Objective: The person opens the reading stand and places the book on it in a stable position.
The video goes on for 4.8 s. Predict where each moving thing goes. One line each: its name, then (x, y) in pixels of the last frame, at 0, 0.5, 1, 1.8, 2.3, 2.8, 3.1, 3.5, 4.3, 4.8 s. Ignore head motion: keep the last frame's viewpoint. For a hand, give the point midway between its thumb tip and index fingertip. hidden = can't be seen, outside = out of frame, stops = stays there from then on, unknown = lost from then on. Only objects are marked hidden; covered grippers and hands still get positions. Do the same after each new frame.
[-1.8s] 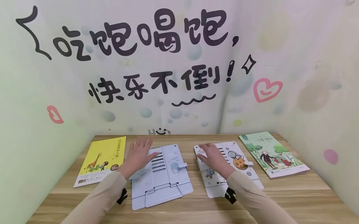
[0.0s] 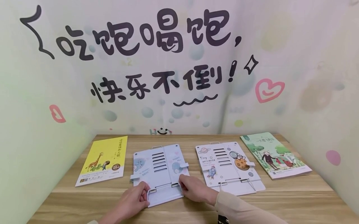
left hand: (149, 199) (150, 204) (151, 205) (131, 163) (135, 167) (134, 163) (133, 160) (133, 156) (170, 139) (170, 141)
right hand: (183, 189) (181, 191) (182, 195) (186, 159) (183, 160) (182, 158) (184, 157) (187, 158) (187, 165) (186, 169)

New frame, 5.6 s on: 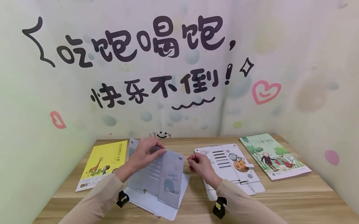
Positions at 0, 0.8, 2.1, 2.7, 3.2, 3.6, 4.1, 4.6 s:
left hand: (165, 150) (162, 155) (161, 161) (161, 158) (158, 157) (158, 157) (163, 156) (167, 158)
right hand: (188, 161) (186, 159) (186, 165) (193, 164) (185, 165) (180, 185) (177, 187) (178, 190)

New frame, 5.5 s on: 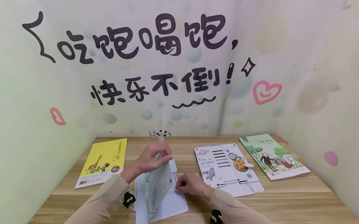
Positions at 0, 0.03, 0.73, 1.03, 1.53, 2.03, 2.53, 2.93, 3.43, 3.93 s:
light blue reading stand: (159, 182) (159, 182) (160, 181) (160, 179) (159, 177) (159, 169) (156, 164) stops
left hand: (170, 158) (170, 158) (173, 154) (159, 136) (156, 145) (144, 145) (133, 149) (129, 152) (128, 156) (128, 158)
right hand: (177, 190) (177, 190) (173, 194) (164, 203) (161, 203) (176, 184) (182, 166) (182, 159) (182, 155) (182, 153)

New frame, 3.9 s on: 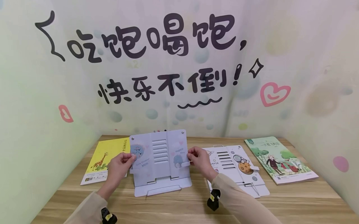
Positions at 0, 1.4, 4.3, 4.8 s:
yellow book with giraffe cover: (107, 160) (107, 160) (88, 160) (97, 158)
right hand: (187, 154) (188, 152) (111, 175) (118, 163)

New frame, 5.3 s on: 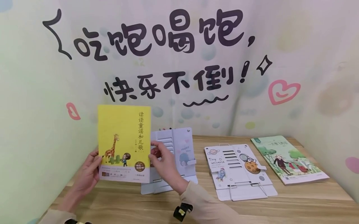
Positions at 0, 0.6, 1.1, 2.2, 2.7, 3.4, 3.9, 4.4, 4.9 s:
yellow book with giraffe cover: (125, 144) (151, 135) (161, 133) (165, 151) (165, 154) stops
left hand: (102, 154) (129, 148) (140, 146) (144, 160) (144, 162) (144, 163) (139, 154) (164, 157) (202, 171)
right hand: (148, 149) (175, 137) (183, 134) (186, 150) (186, 152) (186, 152) (190, 149) (208, 152) (238, 158)

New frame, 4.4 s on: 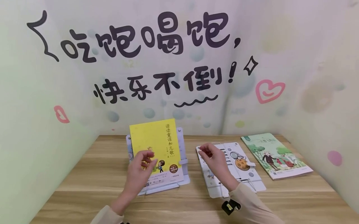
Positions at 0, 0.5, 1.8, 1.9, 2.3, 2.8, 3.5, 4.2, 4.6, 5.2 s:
left hand: (155, 157) (192, 169) (221, 188) (222, 188) (222, 189) (222, 191) (221, 191) (223, 194) (223, 194) (206, 160)
right hand: (199, 151) (227, 156) (251, 183) (251, 184) (252, 186) (252, 185) (254, 187) (256, 189) (256, 190) (258, 161)

